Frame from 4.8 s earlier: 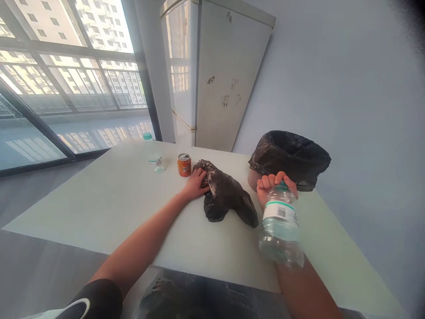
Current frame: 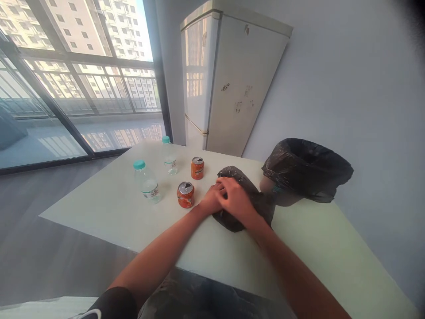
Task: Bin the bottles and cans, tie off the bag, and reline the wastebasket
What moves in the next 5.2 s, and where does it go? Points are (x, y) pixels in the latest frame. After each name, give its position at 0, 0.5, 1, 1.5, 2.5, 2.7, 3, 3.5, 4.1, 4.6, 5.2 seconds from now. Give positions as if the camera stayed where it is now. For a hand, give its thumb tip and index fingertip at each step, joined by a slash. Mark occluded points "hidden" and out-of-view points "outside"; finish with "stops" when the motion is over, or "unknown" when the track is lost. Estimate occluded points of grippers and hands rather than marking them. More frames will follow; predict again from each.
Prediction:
spare black plastic bag: (244, 197) (240, 230) (239, 231) (243, 245) (242, 251) (241, 249) (236, 240) (243, 219) (249, 218) (238, 209) (238, 206)
left hand: (227, 198)/(231, 193) (226, 191)/(228, 189) (226, 188)/(222, 196) (232, 190)/(234, 190) (246, 223)/(239, 231) (246, 215)/(238, 224) (246, 235)/(235, 240) (246, 231)/(239, 235) (248, 234)/(247, 234) (239, 197)/(243, 221) (237, 217)/(239, 221)
right hand: (217, 191)/(213, 183) (253, 189)/(247, 192) (248, 188)/(243, 182) (244, 203)/(239, 202) (259, 188)/(258, 187) (252, 198)/(238, 186) (270, 184)/(260, 194) (269, 184)/(261, 194) (278, 185)/(267, 193) (246, 199)/(240, 199) (246, 189)/(243, 189)

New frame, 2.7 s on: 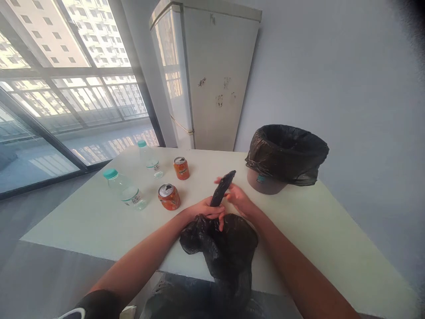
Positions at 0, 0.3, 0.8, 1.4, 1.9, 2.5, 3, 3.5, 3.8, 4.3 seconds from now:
spare black plastic bag: (222, 245) (216, 238) (222, 216) (227, 213) (222, 206) (221, 202) (220, 188) (222, 211) (221, 213) (224, 209)
left hand: (226, 211)/(221, 220) (225, 232)/(217, 238) (224, 227)/(221, 232) (227, 230)/(229, 230) (218, 194)/(226, 217) (220, 214)/(222, 218) (220, 205)/(211, 207) (218, 201)/(224, 203) (224, 217)/(228, 213) (220, 217)/(223, 221)
right hand: (228, 193)/(218, 182) (246, 176)/(239, 187) (244, 177)/(239, 188) (252, 176)/(245, 185) (230, 194)/(224, 195) (229, 184)/(226, 185) (226, 194)/(216, 184) (224, 192)/(219, 192) (224, 191)/(223, 199) (241, 177)/(238, 186)

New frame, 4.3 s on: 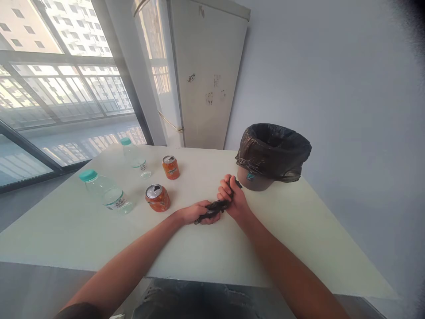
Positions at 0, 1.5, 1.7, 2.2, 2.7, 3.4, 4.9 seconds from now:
spare black plastic bag: (215, 208) (210, 199) (212, 196) (220, 189) (256, 203) (265, 204) (274, 218)
left hand: (211, 217)/(214, 220) (217, 198)/(215, 202) (218, 199)/(216, 202) (214, 194)/(215, 201) (215, 212)/(211, 214) (215, 214)/(211, 215) (212, 210)/(197, 212)
right hand: (232, 175)/(228, 184) (214, 191)/(206, 187) (213, 186)/(211, 191) (220, 185)/(221, 189) (270, 207)/(258, 200) (256, 209)/(262, 195) (294, 185)/(308, 171)

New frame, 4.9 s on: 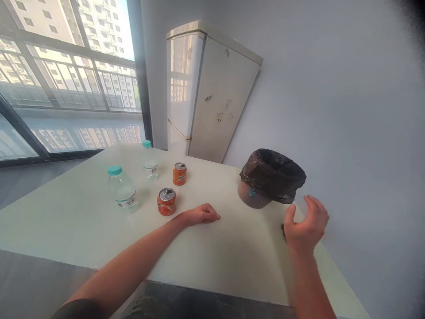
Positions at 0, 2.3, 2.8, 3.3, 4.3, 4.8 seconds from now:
orange soda can: (167, 202) (167, 202) (163, 205) (219, 123) (225, 167) (225, 167)
left hand: (221, 218)/(204, 219) (217, 239)/(202, 236) unknown
right hand: (293, 204)/(305, 194) (239, 147)/(234, 143) (172, 217)/(155, 200) (204, 148)/(213, 128) (162, 173)/(163, 160) (180, 180)/(174, 171)

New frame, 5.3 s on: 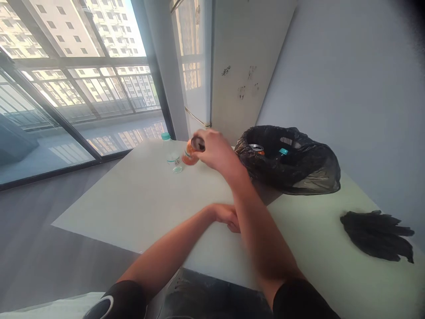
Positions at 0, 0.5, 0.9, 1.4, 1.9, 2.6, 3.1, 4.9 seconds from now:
clear water bottle with teal cap: (172, 154) (172, 154) (172, 154) (172, 154) (172, 154) (173, 154) (225, 88) outside
orange soda can: (225, 151) (272, 116) (265, 127) (259, 149) hidden hidden hidden hidden
black bin liner: (288, 165) (288, 165) (288, 165) (288, 165) (288, 165) (288, 165) (288, 165) (309, 141)
small mauve wastebasket: (265, 193) (265, 193) (265, 193) (265, 193) (265, 193) (256, 185) (257, 191) (257, 191)
left hand: (246, 237)/(240, 231) (252, 236)/(240, 230) (252, 238)/(244, 232) (253, 238)/(247, 234) (256, 212)/(259, 222) (238, 187)/(235, 201) (251, 201)/(240, 206) (221, 93)/(214, 124)

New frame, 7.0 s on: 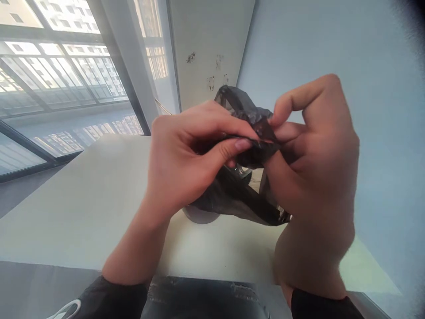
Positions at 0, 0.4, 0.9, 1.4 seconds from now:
left hand: (252, 139)/(265, 141) (258, 154)/(262, 155) (235, 130)/(249, 127) (231, 146)/(233, 164)
right hand: (262, 139)/(264, 125) (278, 122)/(261, 140) (237, 158)/(250, 131) (256, 157)/(253, 152)

